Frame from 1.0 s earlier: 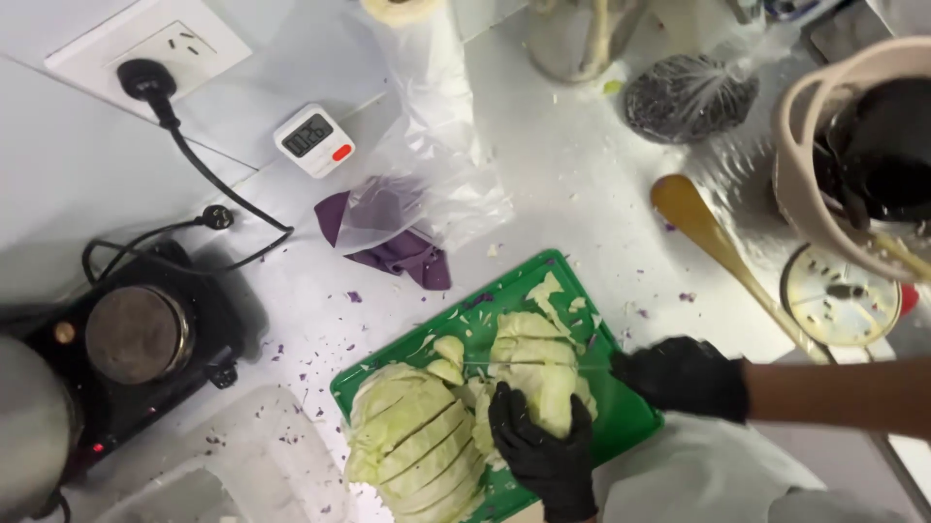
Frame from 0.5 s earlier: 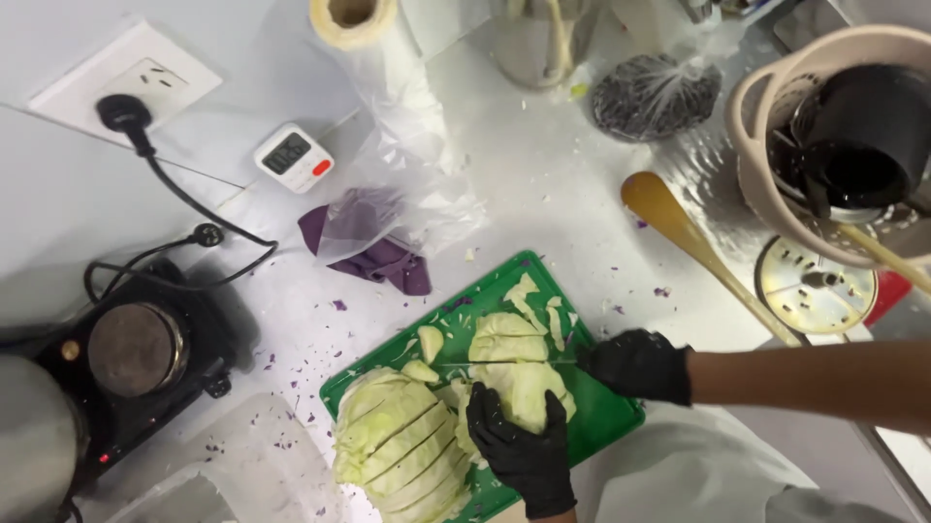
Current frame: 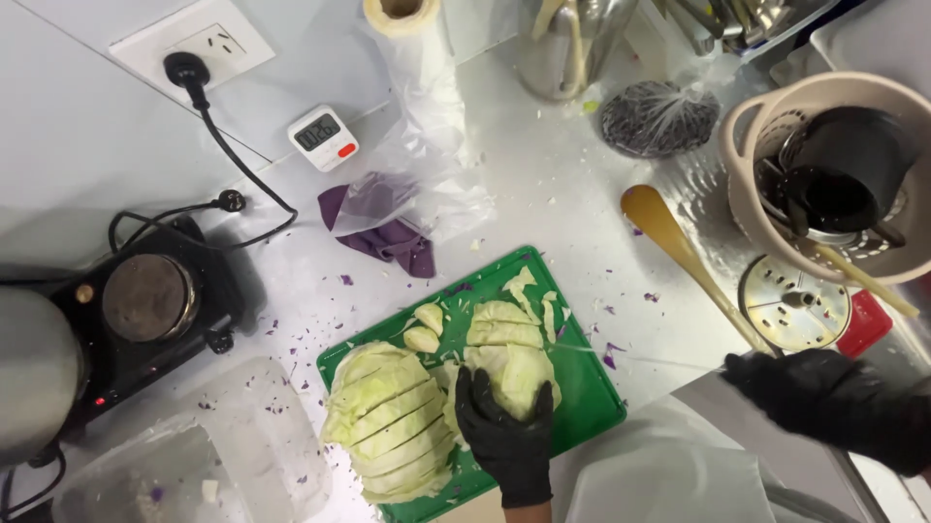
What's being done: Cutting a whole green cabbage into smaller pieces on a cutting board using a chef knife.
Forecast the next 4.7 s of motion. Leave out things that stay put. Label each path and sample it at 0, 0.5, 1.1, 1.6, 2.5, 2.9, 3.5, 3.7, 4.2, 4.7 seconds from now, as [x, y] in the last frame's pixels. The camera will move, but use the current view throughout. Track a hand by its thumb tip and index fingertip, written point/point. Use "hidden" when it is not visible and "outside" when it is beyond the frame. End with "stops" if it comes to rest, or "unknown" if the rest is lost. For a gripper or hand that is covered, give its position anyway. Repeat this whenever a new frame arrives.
chef knife: [669, 363] [553, 365] [529, 371] [522, 373] [580, 373] [572, 375] [572, 368] [559, 375] [569, 377] [580, 409]
left hand: [542, 380]/[476, 371] [528, 376]/[470, 379] [520, 378]/[464, 385] [520, 375]/[463, 384] [527, 398]/[465, 393] [538, 402]/[482, 389] [539, 404]/[492, 398] [541, 404]/[488, 395] [537, 406]/[477, 405] [532, 418]/[487, 415]
right hand: [742, 386]/[741, 384] [612, 382]/[598, 365] [592, 384]/[574, 365] [577, 371]/[575, 359] [655, 378]/[643, 353] [663, 381]/[622, 367] [625, 389]/[616, 382] [624, 396]/[593, 378] [643, 394]/[616, 363] [666, 410]/[641, 391]

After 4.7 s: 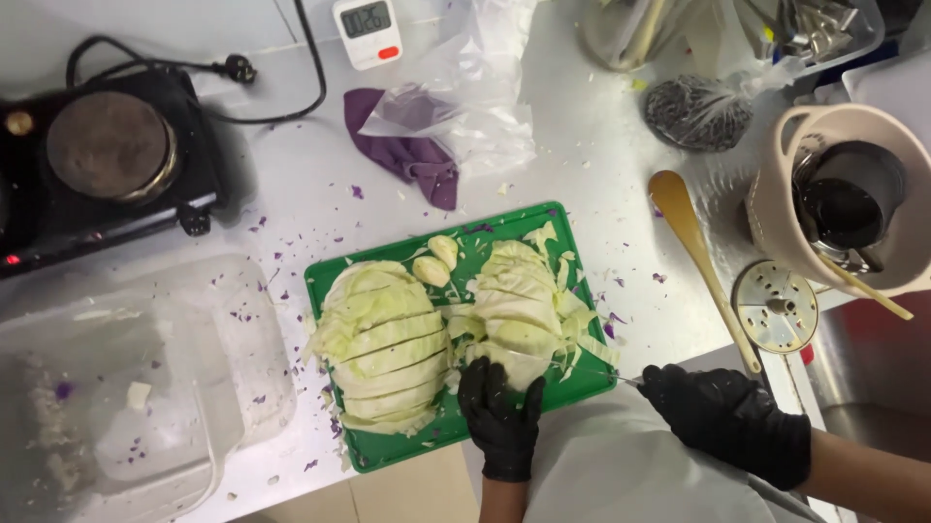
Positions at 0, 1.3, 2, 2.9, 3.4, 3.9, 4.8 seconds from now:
chef knife: [596, 373] [575, 362] [573, 391] [551, 373] [563, 381] [647, 411] [546, 390]
left hand: [537, 378]/[497, 366] [539, 375]/[502, 365] [530, 387]/[489, 382] [524, 378]/[487, 366] [522, 384]/[484, 367] [519, 384]/[490, 371] [499, 377]/[482, 367]
right hand: [682, 385]/[669, 362] [637, 378]/[620, 360] [650, 418]/[642, 388] [621, 418]/[621, 410] [616, 416]/[615, 396] [735, 449]/[700, 431] [618, 441]/[610, 413]

